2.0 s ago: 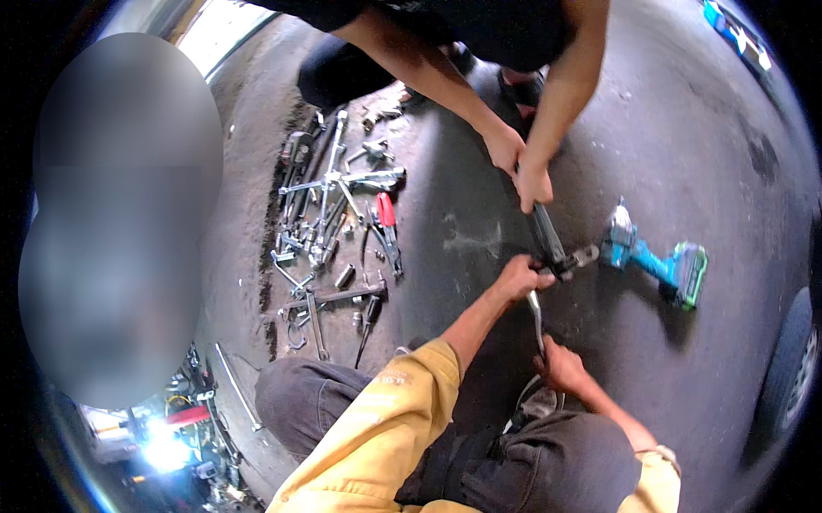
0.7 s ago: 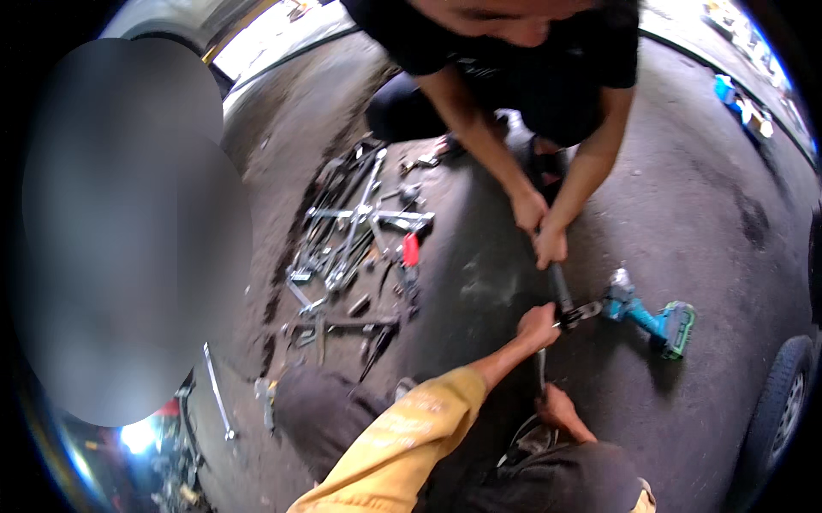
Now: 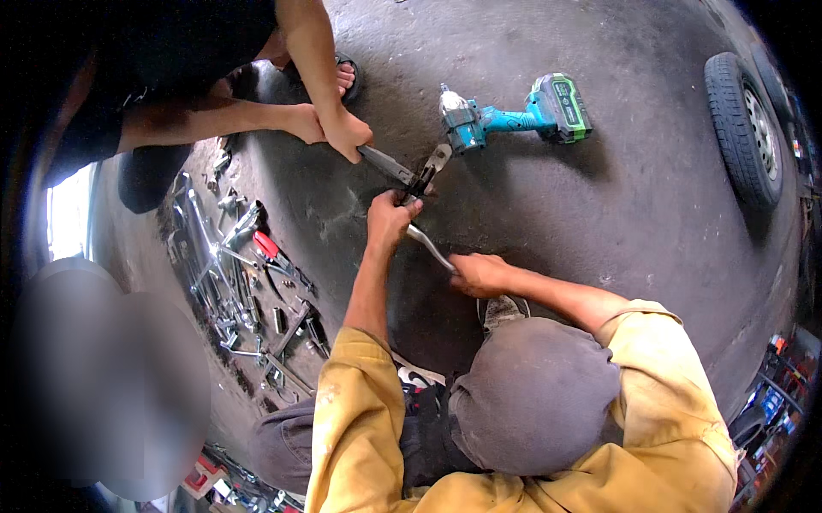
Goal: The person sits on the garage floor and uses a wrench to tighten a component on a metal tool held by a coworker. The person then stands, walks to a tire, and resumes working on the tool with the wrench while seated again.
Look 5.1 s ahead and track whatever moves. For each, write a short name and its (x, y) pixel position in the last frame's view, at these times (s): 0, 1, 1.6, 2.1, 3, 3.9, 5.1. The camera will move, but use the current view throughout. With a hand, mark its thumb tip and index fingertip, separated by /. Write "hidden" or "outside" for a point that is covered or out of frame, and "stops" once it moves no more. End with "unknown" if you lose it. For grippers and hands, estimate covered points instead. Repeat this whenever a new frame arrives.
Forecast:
silver curved-handle ratchet wrench: (434, 251) (415, 266) (432, 265) (439, 251) (447, 245) (449, 238) (427, 258)
right hand: (451, 282)/(457, 267) (419, 273)/(433, 269) (429, 271)/(443, 273) (445, 276)/(459, 270) (457, 271)/(466, 264) (465, 265)/(472, 264) (423, 272)/(450, 275)

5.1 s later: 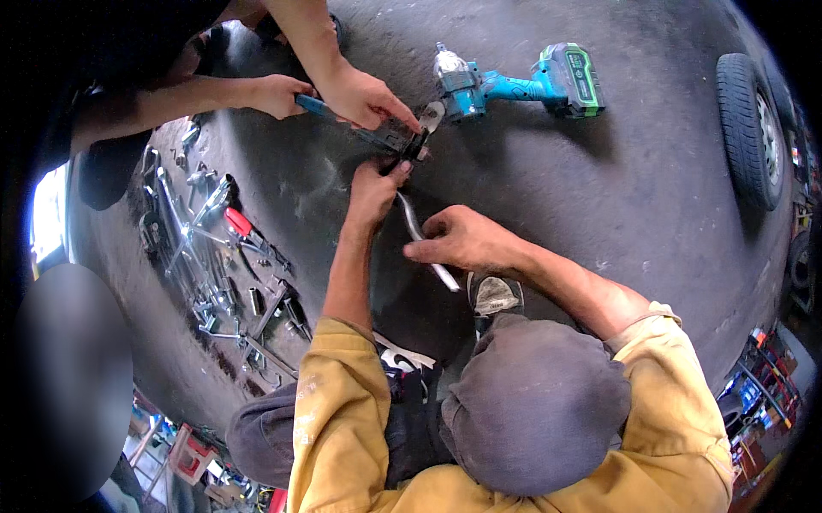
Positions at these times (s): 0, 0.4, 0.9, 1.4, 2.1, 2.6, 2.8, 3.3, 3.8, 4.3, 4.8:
silver curved-handle ratchet wrench: (420, 240) (418, 235) (409, 230) (424, 241) (430, 227) (416, 232) (445, 222) (442, 220) (431, 239) (421, 242) (407, 237)
right hand: (416, 257)/(444, 259) (420, 251)/(442, 255) (410, 255)/(428, 264) (420, 254)/(441, 263) (442, 246)/(444, 232) (424, 252)/(428, 261) (464, 250)/(470, 248) (457, 250)/(463, 254) (436, 252)/(446, 264) (434, 246)/(438, 264) (424, 248)/(430, 265)

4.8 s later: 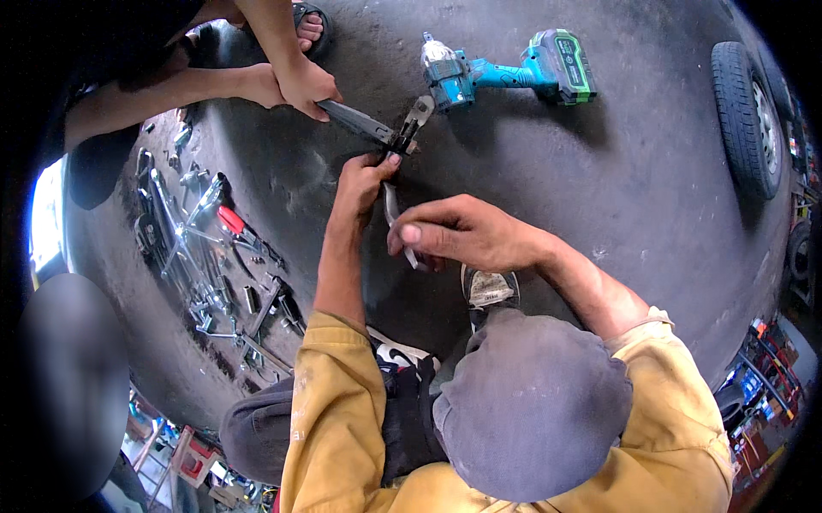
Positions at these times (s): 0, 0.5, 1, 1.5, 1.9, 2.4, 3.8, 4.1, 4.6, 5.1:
silver curved-handle ratchet wrench: (397, 228) (400, 232) (414, 235) (422, 236) (391, 228) (414, 230) (439, 211) (410, 226) (430, 220) (438, 208)
right hand: (414, 238)/(421, 256) (419, 242)/(421, 257) (429, 255)/(425, 252) (422, 248)/(423, 245) (388, 241)/(399, 252) (416, 238)/(428, 248) (457, 235)/(460, 236) (417, 226)/(421, 248) (442, 241)/(448, 243) (455, 234)/(462, 239)

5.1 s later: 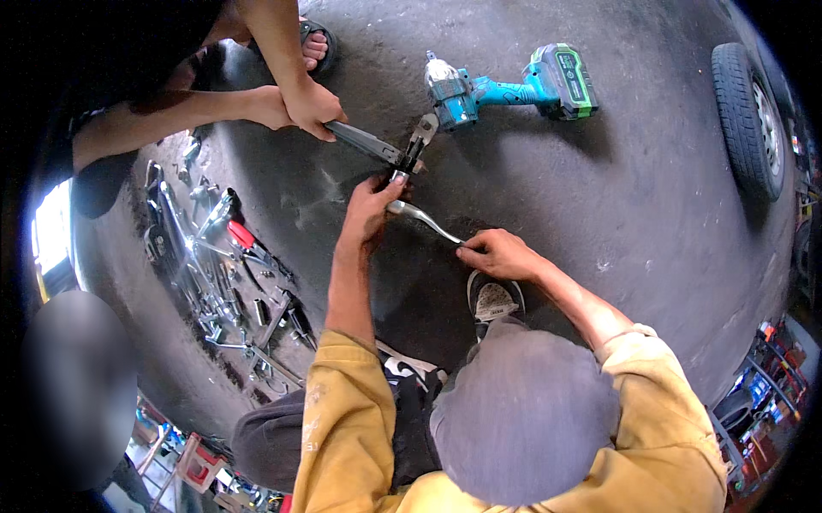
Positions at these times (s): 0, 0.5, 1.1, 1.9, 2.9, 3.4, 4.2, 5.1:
silver curved-handle ratchet wrench: (435, 227) (431, 225) (405, 241) (397, 245) (425, 229) (428, 225) (415, 249) (428, 236)
right hand: (452, 251)/(460, 255) (439, 249)/(452, 258) (409, 246)/(419, 260) (393, 248)/(415, 263) (434, 252)/(449, 258) (438, 244)/(445, 254) (404, 238)/(423, 268) (437, 264)/(458, 268)

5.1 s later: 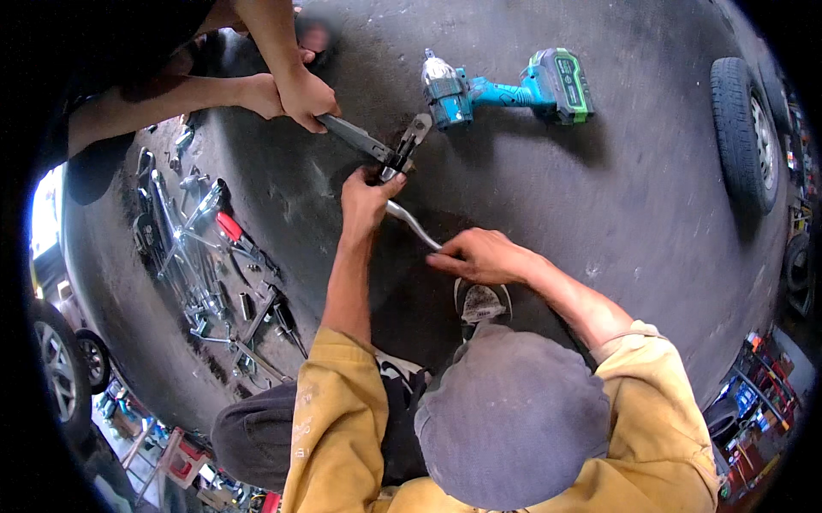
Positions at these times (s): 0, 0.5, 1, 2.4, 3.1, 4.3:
silver curved-handle ratchet wrench: (423, 235) (430, 226) (420, 220) (417, 243) (425, 227) (394, 240)
right hand: (430, 264)/(452, 268) (436, 251)/(447, 254) (432, 244)/(443, 246) (415, 251)/(433, 265) (449, 251)/(451, 255) (402, 259)/(400, 263)

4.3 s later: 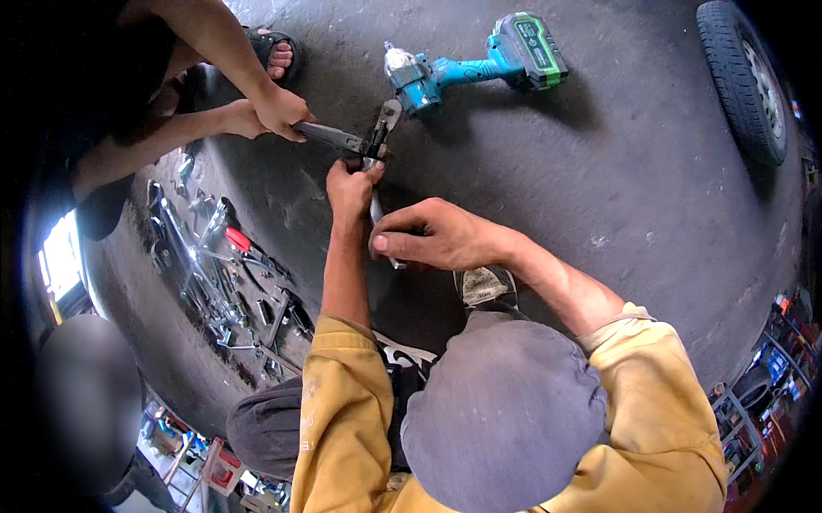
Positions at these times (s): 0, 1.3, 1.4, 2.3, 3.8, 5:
silver curved-handle ratchet wrench: (380, 228) (401, 227) (391, 236) (412, 218) (416, 211) (405, 225)
right hand: (387, 246)/(391, 251) (398, 232)/(405, 236) (394, 239)/(405, 248) (407, 228)/(420, 234) (429, 229)/(441, 231) (399, 236)/(406, 233)

